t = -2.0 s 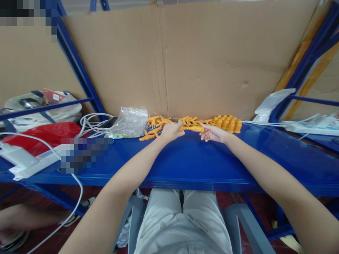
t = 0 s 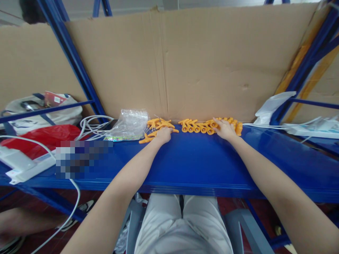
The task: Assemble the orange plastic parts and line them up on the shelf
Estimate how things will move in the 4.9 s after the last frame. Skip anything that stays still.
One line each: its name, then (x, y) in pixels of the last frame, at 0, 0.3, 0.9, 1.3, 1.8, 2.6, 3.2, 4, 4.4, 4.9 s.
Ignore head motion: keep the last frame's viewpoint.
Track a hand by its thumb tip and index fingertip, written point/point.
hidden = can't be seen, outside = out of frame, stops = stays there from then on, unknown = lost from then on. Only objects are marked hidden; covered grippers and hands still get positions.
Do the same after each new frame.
orange T-handle screw: (172, 131) (173, 130) (175, 131) (177, 137) (182, 138) (183, 133) (186, 132) stops
orange corkscrew sleeve: hidden hidden hidden (226, 123) (224, 126) (204, 132) (200, 132) (198, 132) stops
left hand: (169, 132)/(173, 132) (170, 131)/(172, 128) (171, 132)/(174, 132) (175, 133)/(178, 133) (177, 136)/(180, 137) (177, 134)/(180, 134) (182, 134)/(184, 131) (180, 133)/(182, 130) stops
right hand: (213, 127)/(212, 118) (224, 122)/(221, 116) (220, 126)/(218, 122) (222, 124)/(225, 120) (219, 131)/(219, 126) (204, 135)/(200, 131) (199, 134)/(193, 131) (198, 130)/(200, 134) (199, 127)/(199, 133) (197, 126)/(200, 135)

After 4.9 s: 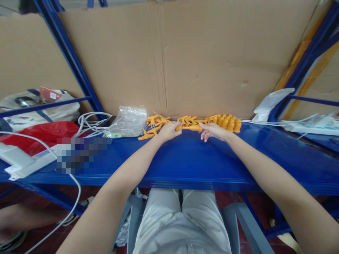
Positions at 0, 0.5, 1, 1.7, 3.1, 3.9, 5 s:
orange T-handle screw: hidden hidden hidden hidden (157, 135) (173, 135) (182, 135)
left hand: (178, 130)/(181, 126) (179, 130)/(180, 126) (178, 129)/(181, 126) (179, 130)/(181, 126) (165, 132)/(168, 132) (170, 136)/(175, 137) (183, 136)/(186, 137)
right hand: (196, 123)/(199, 131) (195, 127)/(199, 132) (195, 128)/(199, 129) (197, 121)/(200, 130) (206, 122)/(202, 119) (208, 121)/(206, 121) (218, 119)/(214, 116)

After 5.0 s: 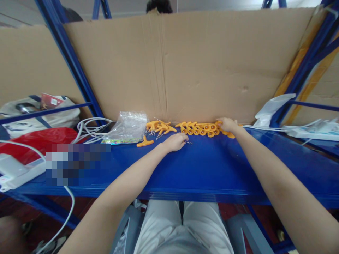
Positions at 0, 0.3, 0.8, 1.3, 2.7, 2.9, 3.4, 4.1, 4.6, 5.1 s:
orange T-handle screw: (183, 141) (182, 141) (179, 141) (182, 139) (183, 137) (186, 137) (187, 136) (187, 134) stops
orange corkscrew sleeve: hidden hidden (224, 124) hidden (203, 136) (201, 137) (200, 136) (198, 134) stops
left hand: (184, 142)/(187, 143) (182, 141)/(184, 142) (174, 140)/(175, 138) (175, 141)/(178, 140) (177, 140)/(180, 137) (179, 140)/(183, 136) (182, 139)/(184, 135) (182, 137)/(183, 131) stops
right hand: (219, 125)/(215, 121) (218, 124)/(215, 122) (223, 125)/(223, 124) unknown

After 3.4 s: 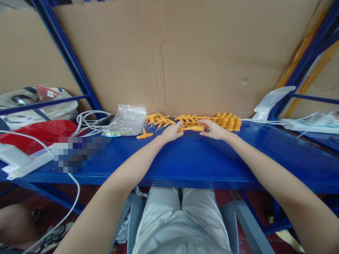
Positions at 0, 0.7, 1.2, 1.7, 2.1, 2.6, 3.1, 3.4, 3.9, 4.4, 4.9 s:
orange T-handle screw: (186, 129) (185, 126) (186, 127) (186, 126) (186, 125) (187, 126) (186, 126) (186, 126) (186, 126) (187, 126) (194, 109)
orange corkscrew sleeve: (198, 128) (197, 126) (197, 126) (197, 125) (198, 125) (198, 126) (197, 126) (196, 126) (197, 126) (196, 126) (205, 110)
left hand: (181, 132)/(183, 128) (180, 130)/(182, 124) (181, 129)/(183, 124) (181, 129)/(182, 123) (181, 129)/(183, 124) (181, 129)/(183, 124) (181, 129)/(183, 124) (180, 129)/(183, 124) (180, 129)/(183, 124) (181, 129)/(183, 123) (170, 122)/(168, 114)
right hand: (198, 133)/(194, 124) (198, 122)/(199, 125) (197, 120)/(201, 129) (197, 127)/(199, 126) (198, 123)/(199, 129) (198, 122)/(200, 132) (198, 130)/(197, 124) (199, 130)/(198, 124) (197, 123)/(201, 131) (198, 122)/(198, 129) (203, 113)/(204, 107)

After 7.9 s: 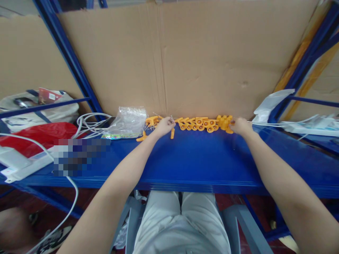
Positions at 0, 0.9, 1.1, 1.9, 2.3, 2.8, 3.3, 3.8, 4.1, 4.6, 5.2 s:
orange T-handle screw: (173, 130) (172, 131) (172, 131) (177, 132) (181, 133) (183, 134) (186, 130) stops
orange corkscrew sleeve: (231, 127) (221, 130) (219, 130) (208, 129) (203, 128) (202, 128) (199, 129) (196, 129) stops
left hand: (175, 124)/(174, 124) (176, 125)/(172, 123) (177, 127)/(173, 127) (177, 135)/(177, 135) (180, 137)/(178, 137) (181, 137)/(180, 137) (182, 134)/(183, 130) (180, 133)/(181, 129) (180, 133)/(182, 128) (179, 133)/(181, 129) (184, 131)/(181, 129)
right hand: (231, 124)/(228, 122) (215, 133)/(222, 134) (213, 134)/(220, 134) (208, 133)/(207, 128) (203, 131)/(201, 126) (202, 132)/(202, 126) (199, 132)/(197, 126) (198, 133)/(199, 126) (197, 125)/(201, 132) (197, 132)/(196, 125) (196, 129)/(198, 131)

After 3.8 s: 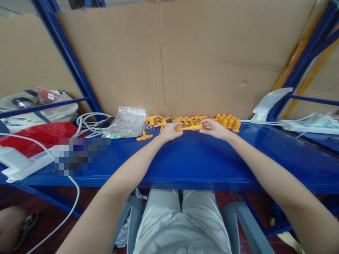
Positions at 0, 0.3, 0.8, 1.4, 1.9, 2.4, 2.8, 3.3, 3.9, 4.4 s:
left hand: (180, 132)/(181, 128) (180, 132)/(182, 128) (179, 132)/(180, 128) (183, 131)/(181, 128) (184, 130)/(181, 127) stops
right hand: (197, 132)/(199, 125) (196, 124)/(200, 131) (196, 131)/(196, 124) (196, 128)/(197, 130) (196, 131)/(198, 127) (195, 130)/(194, 125) (194, 132)/(192, 128) (194, 130)/(193, 128) (194, 132)/(195, 131) (197, 133)/(200, 134)

